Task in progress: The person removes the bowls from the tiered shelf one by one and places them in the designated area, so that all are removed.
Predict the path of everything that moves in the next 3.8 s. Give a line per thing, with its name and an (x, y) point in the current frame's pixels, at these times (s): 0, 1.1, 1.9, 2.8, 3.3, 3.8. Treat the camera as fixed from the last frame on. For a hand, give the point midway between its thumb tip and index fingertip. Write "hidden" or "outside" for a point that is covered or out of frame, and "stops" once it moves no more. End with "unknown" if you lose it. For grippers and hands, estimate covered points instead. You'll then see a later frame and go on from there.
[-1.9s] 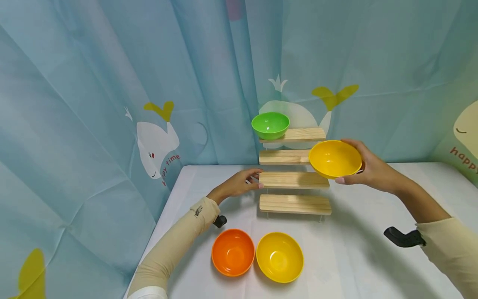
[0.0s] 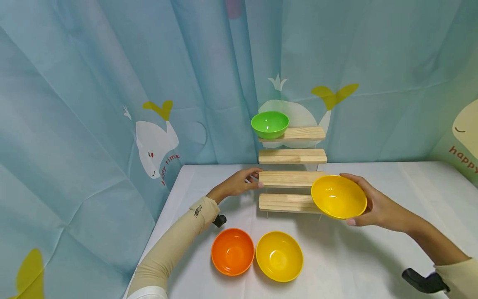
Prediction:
yellow plastic bowl: (339, 198) (335, 215) (335, 230) (331, 246) (330, 252) (332, 253)
right hand: (353, 197) (350, 214) (350, 228) (345, 241) (344, 246) (346, 249)

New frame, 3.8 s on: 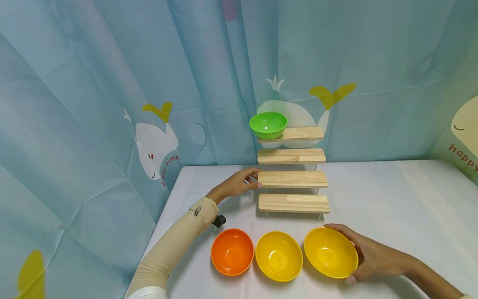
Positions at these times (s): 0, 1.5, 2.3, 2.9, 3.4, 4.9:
right hand: (345, 248) (345, 249) (354, 241) (357, 214) (347, 190) (313, 129)

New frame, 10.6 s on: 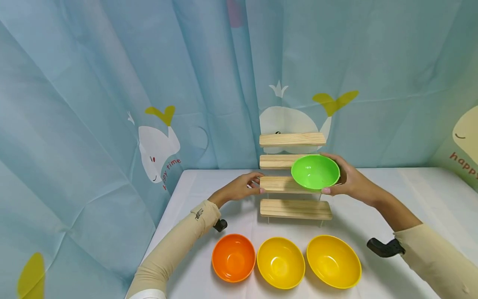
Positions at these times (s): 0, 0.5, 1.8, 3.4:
green plastic bowl: (315, 173) (326, 185) (369, 223) (393, 260)
right hand: (331, 172) (341, 184) (387, 220) (409, 255)

